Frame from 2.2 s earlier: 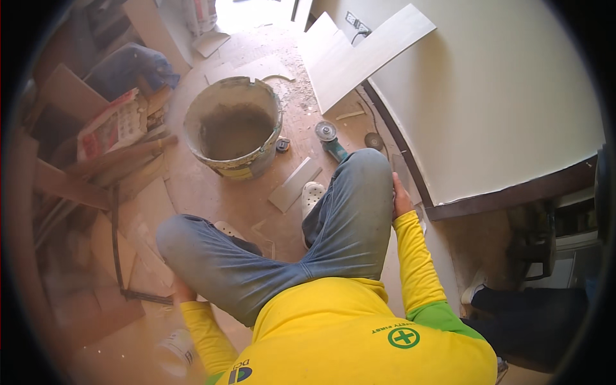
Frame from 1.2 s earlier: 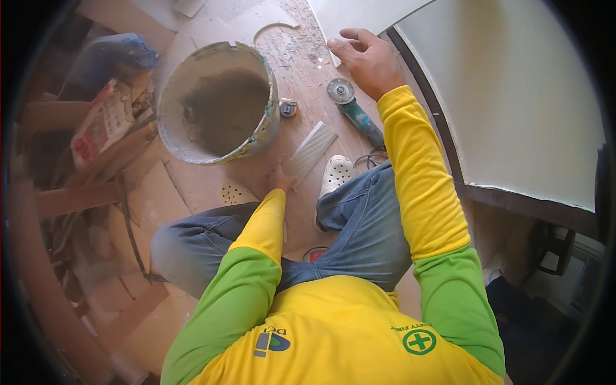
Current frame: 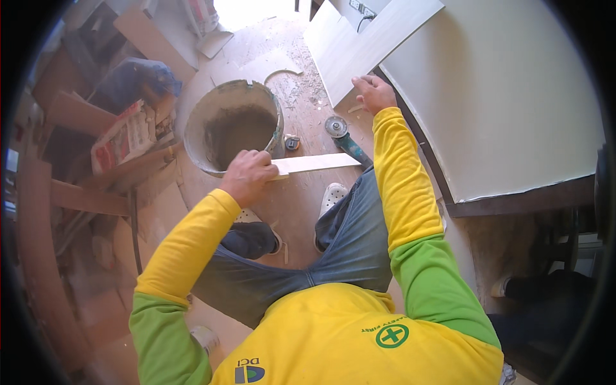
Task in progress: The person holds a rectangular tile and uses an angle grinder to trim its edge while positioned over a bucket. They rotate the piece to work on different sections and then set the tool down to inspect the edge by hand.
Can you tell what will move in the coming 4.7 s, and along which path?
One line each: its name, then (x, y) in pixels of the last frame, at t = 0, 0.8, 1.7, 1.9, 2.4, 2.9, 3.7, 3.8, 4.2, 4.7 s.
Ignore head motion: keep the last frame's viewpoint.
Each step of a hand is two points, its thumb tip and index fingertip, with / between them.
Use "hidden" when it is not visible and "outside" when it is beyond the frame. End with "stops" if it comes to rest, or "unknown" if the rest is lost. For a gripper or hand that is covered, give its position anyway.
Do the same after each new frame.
small notched rectangular beige tile: (308, 164) (255, 128) (274, 127) (282, 126) (259, 119) (271, 90) (218, 104) (235, 100) (246, 114) (268, 91)
left hand: (270, 177)/(270, 173) (212, 131)/(215, 122) (232, 135)/(238, 118) (240, 138)/(244, 126) (218, 134)/(224, 119) (204, 106)/(203, 101) (207, 92)/(222, 90) (221, 88)/(234, 86) (220, 81)/(230, 78) (209, 106)/(220, 88)
right hand: (354, 75)/(362, 75) (294, 123)/(295, 127) (309, 103)/(307, 115) (319, 86)/(313, 117) (310, 95)/(297, 107) (307, 101)/(308, 89) (209, 120)/(232, 97) (227, 115)/(249, 93) (269, 130)/(287, 116) (338, 69)/(330, 70)

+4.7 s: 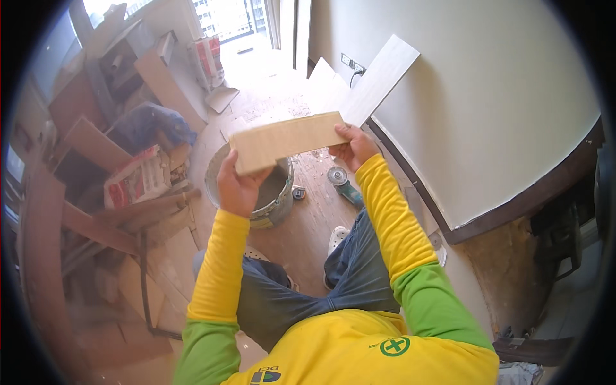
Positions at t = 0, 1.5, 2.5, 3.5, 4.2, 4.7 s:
small notched rectangular beige tile: (288, 141) (312, 155) (284, 154) (297, 145) (294, 149) (291, 155)
strip of masking tape: hidden hidden (267, 155) (281, 147) (278, 152) (274, 163)
left hand: (240, 151)/(248, 137) (296, 166)/(308, 157) (281, 196)/(271, 181) (296, 209)/(300, 204) (284, 201)/(282, 193) (275, 195)/(275, 193)
right hand: (339, 122)/(333, 122) (342, 114)/(329, 129) (286, 146)/(284, 149) (302, 135)/(300, 140) (298, 140)/(297, 145) (293, 144)/(292, 151)

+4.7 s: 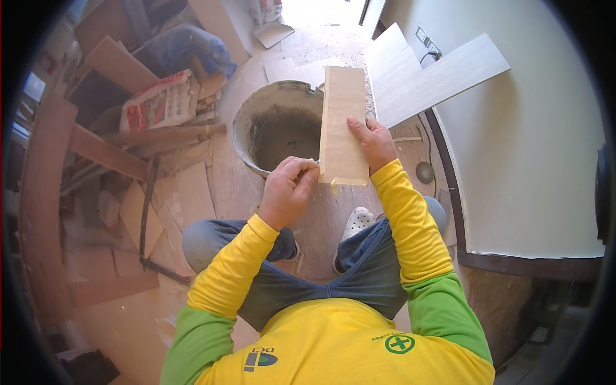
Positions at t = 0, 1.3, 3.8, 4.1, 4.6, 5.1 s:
small notched rectangular beige tile: (344, 125) (332, 145) stops
strip of masking tape: (322, 130) (309, 147) stops
left hand: (314, 169)/(314, 167) (300, 161)/(299, 158) (305, 164)/(304, 162) unknown
right hand: (351, 114)/(346, 120) (331, 139)/(335, 144) (327, 141)/(334, 146) unknown

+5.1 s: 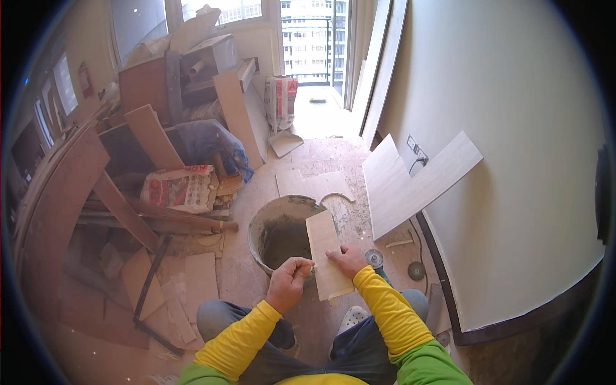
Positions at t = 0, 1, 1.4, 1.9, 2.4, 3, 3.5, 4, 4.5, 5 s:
small notched rectangular beige tile: (328, 255) (332, 254) (335, 254) (325, 262) (332, 255) (352, 239) (351, 238) (347, 241) (324, 250) (320, 239)
strip of masking tape: (313, 258) (315, 256) (314, 254) (288, 241) (187, 226) (250, 229) (270, 253) (290, 271) (302, 283) (313, 294)
left hand: (308, 266)/(309, 262) (300, 259)/(301, 256) (294, 256)/(297, 252) (258, 229)/(260, 228) (175, 226)/(176, 223) (249, 240)/(251, 227) (268, 250)/(266, 242) (312, 303)/(316, 299) (304, 251)/(300, 248) (323, 224)/(322, 230)
right hand: (327, 250)/(332, 252) (335, 242)/(337, 248) (337, 241)/(333, 251) (328, 249)/(327, 261) (333, 243)/(333, 252) (359, 228)/(352, 232) (359, 226)/(353, 229) (355, 229)/(353, 237) (328, 240)/(330, 245) (319, 240)/(323, 243)

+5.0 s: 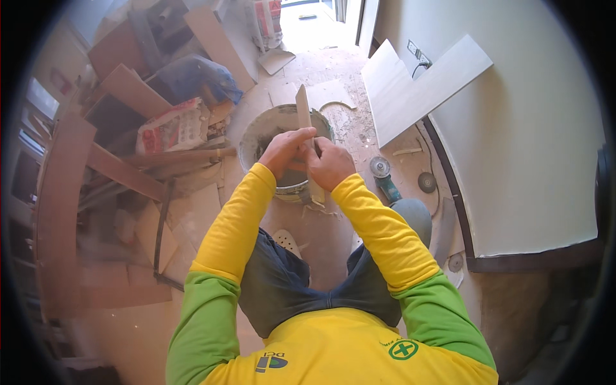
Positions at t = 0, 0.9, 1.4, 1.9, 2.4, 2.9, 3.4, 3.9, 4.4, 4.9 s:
small notched rectangular beige tile: (309, 142) (314, 122) (312, 122) (302, 118) (305, 119) (303, 118) (306, 120) (304, 121) (321, 125) (298, 128)
left hand: (309, 125)/(312, 133) (311, 104)/(315, 113) (301, 101)/(310, 112) (288, 99)/(302, 107) (291, 102)/(306, 110) (289, 102)/(304, 109) (295, 102)/(309, 111) (293, 102)/(298, 105) (304, 117)/(301, 115) (277, 110)/(285, 114)
right hand: (307, 143)/(314, 147) (320, 149)/(325, 146) (322, 152)/(323, 143) (309, 153)/(312, 138) (308, 154)/(314, 139) (309, 156)/(313, 140) (310, 153)/(314, 140) (323, 151)/(322, 145) (325, 143)/(329, 145) (317, 158)/(316, 155)

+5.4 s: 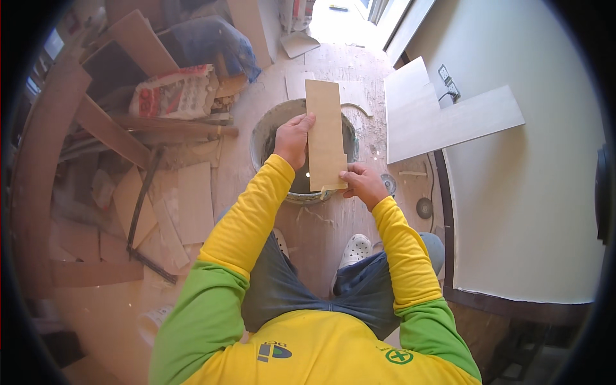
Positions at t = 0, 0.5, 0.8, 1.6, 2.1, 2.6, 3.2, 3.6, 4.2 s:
small notched rectangular beige tile: (325, 135) (324, 137) (324, 139) (337, 162) (317, 225) (315, 231) (326, 224) stops
teal angle grinder: (389, 189) (389, 189) (389, 189) (389, 189) (389, 189) (388, 201) (440, 232) (396, 259) (385, 255)
left hand: (312, 111)/(319, 112) (309, 112)/(316, 113) (306, 114)/(313, 114) (325, 137)/(331, 140) (320, 210)/(318, 212) (307, 217)/(306, 218) (444, 221)/(418, 178) (421, 223)/(386, 188) (422, 215)/(394, 188)
right hand: (342, 170)/(337, 169) (342, 167)/(338, 167) (344, 166)/(339, 167) (446, 137)/(437, 135) (432, 187)/(432, 184) (383, 219)/(391, 213) (414, 255)/(424, 242) (419, 249)/(431, 229) (405, 163)/(424, 151)

